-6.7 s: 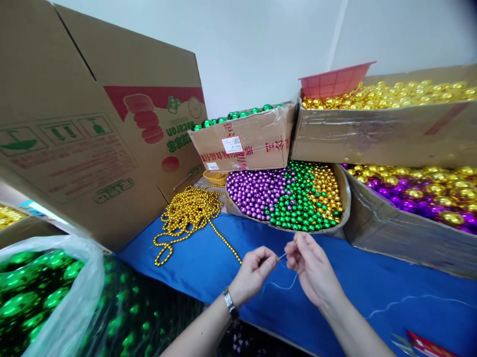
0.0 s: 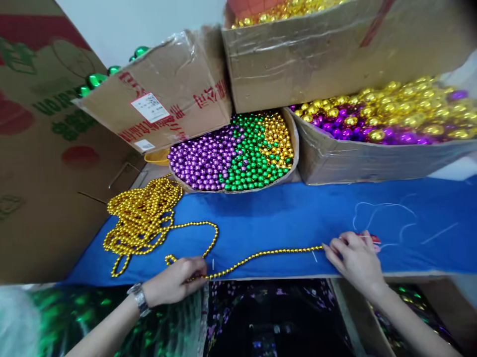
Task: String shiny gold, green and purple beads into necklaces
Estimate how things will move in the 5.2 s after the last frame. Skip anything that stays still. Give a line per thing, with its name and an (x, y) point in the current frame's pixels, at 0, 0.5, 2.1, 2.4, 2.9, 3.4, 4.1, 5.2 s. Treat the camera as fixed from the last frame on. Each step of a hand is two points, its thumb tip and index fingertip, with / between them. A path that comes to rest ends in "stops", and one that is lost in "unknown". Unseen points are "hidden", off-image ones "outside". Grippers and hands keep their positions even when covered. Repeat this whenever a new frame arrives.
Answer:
long gold bead chain: (143, 216) (153, 213) (146, 215) (138, 214) (139, 203) (160, 198) (142, 208) (215, 189)
short gold bead strand: (265, 253) (259, 249) (265, 246) (285, 210) (322, 198) (346, 201) stops
pink thread snips: (376, 248) (376, 248) (376, 248) (376, 248) (376, 248) (376, 248) (310, 223) (306, 228)
left hand: (209, 272)/(206, 277) (204, 256)/(208, 250) (211, 249)/(211, 249) (240, 220)/(241, 223) (224, 214)/(217, 221) (216, 214)/(209, 218) (216, 215)/(210, 222) (219, 214)/(215, 210)
right hand: (328, 247)/(336, 250) (324, 250)/(330, 257) (321, 240)/(328, 242) (332, 194)/(332, 195) (281, 208)/(282, 210) (375, 218)/(370, 214) (314, 228)/(306, 222) (304, 237)/(300, 234)

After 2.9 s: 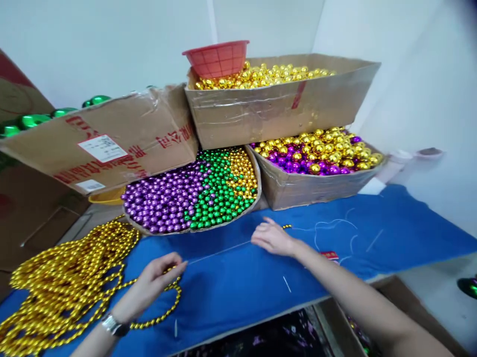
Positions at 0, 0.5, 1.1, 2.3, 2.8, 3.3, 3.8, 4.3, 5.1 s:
long gold bead chain: (67, 280) (103, 260) (71, 284) (177, 238) stops
short gold bead strand: (285, 227) (305, 226) stops
pink thread snips: (333, 262) (333, 262) (275, 258) (273, 263) (420, 321) (382, 300) (379, 299) (380, 293) (380, 283)
left hand: (189, 263)/(181, 273) (181, 263)/(172, 270) (179, 266)/(173, 276) (185, 262)/(180, 257) (329, 291)/(325, 296) (336, 284)/(331, 290) (342, 289)/(335, 295) (339, 283)/(330, 291) (338, 278)/(330, 287)
right hand: (251, 243)/(253, 244) (329, 239)/(325, 235) (283, 259)/(276, 253) (274, 272)/(271, 269) (393, 338)/(395, 343) (367, 314)/(351, 293) (358, 308)/(347, 302) (365, 305)/(351, 289) (363, 292)/(353, 279)

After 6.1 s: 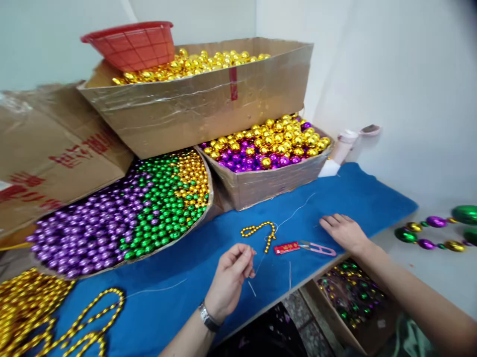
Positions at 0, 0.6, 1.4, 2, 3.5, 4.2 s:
long beading needle: hidden (260, 260) (261, 261) (261, 264) hidden (214, 230)
left hand: (250, 251)/(254, 256) (251, 257)/(253, 263) (251, 257)/(252, 263) (251, 255)/(256, 258) (229, 265)/(229, 266) (162, 219)/(166, 217)
right hand: (326, 226)/(319, 227) (274, 273)/(264, 265) (273, 274)/(263, 266) (269, 274)/(260, 268) (252, 122)/(247, 134) (226, 247)/(219, 244)

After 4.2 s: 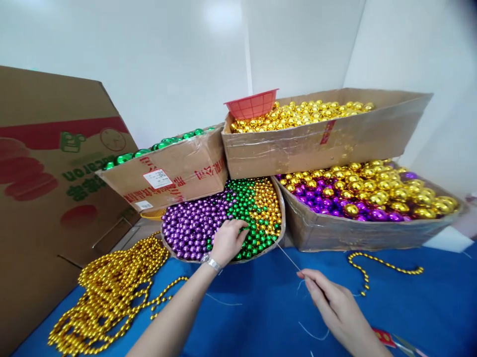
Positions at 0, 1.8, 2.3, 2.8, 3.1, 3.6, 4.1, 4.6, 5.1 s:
long beading needle: (289, 259) (324, 257) (322, 256) (315, 263) (297, 270) (292, 278) (290, 284) stops
small green bead: hidden (336, 272) (335, 272) (330, 283) (316, 289) (308, 290) (302, 293) (301, 294) (302, 297)
large gold bead: hidden hidden hidden (289, 230) (270, 247) (266, 256) (270, 269) stops
left hand: (248, 230)/(250, 230) (333, 204)/(333, 197) (364, 208)/(356, 203) (287, 225)/(287, 219) (271, 245)/(272, 236) (274, 264)/(269, 244) (281, 281)/(271, 252) stops
right hand: (310, 286)/(300, 278) (344, 279)/(332, 273) (343, 283)/(333, 279) (340, 301)/(330, 291) (329, 306)/(317, 295) (323, 306)/(310, 294) (316, 306)/(304, 295) (314, 308)/(302, 299) (313, 309)/(302, 300)

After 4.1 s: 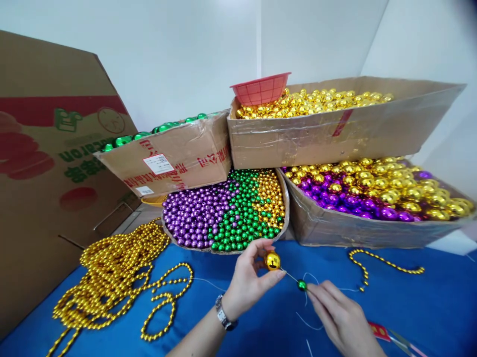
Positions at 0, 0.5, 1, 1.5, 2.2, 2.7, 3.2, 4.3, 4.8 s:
long beading needle: (291, 277) (289, 277) (289, 279) (278, 263) (272, 253) (269, 259) (267, 261) hidden hidden
small green bead: (302, 286) (301, 287) (302, 290) (299, 285) (293, 278) (290, 283) (289, 285) hidden hidden
large gold bead: (273, 262) (271, 262) (272, 264) (287, 274) (281, 264) (277, 270) (276, 270) hidden hidden
small purple bead: hidden hidden hidden hidden (254, 233) (258, 241) (257, 247) hidden hidden
left hand: (284, 274)/(274, 245) (283, 275)/(273, 247) (283, 276)/(272, 247) (240, 226)/(241, 215) (249, 229)/(256, 228) (255, 241)/(255, 237) (256, 249)/(254, 240) outside outside
right hand: (316, 300)/(304, 288) (314, 302)/(302, 292) (313, 302)/(302, 293) (309, 301)/(301, 291) (302, 292)/(293, 282) (301, 297)/(291, 287) (300, 298)/(289, 288) unknown

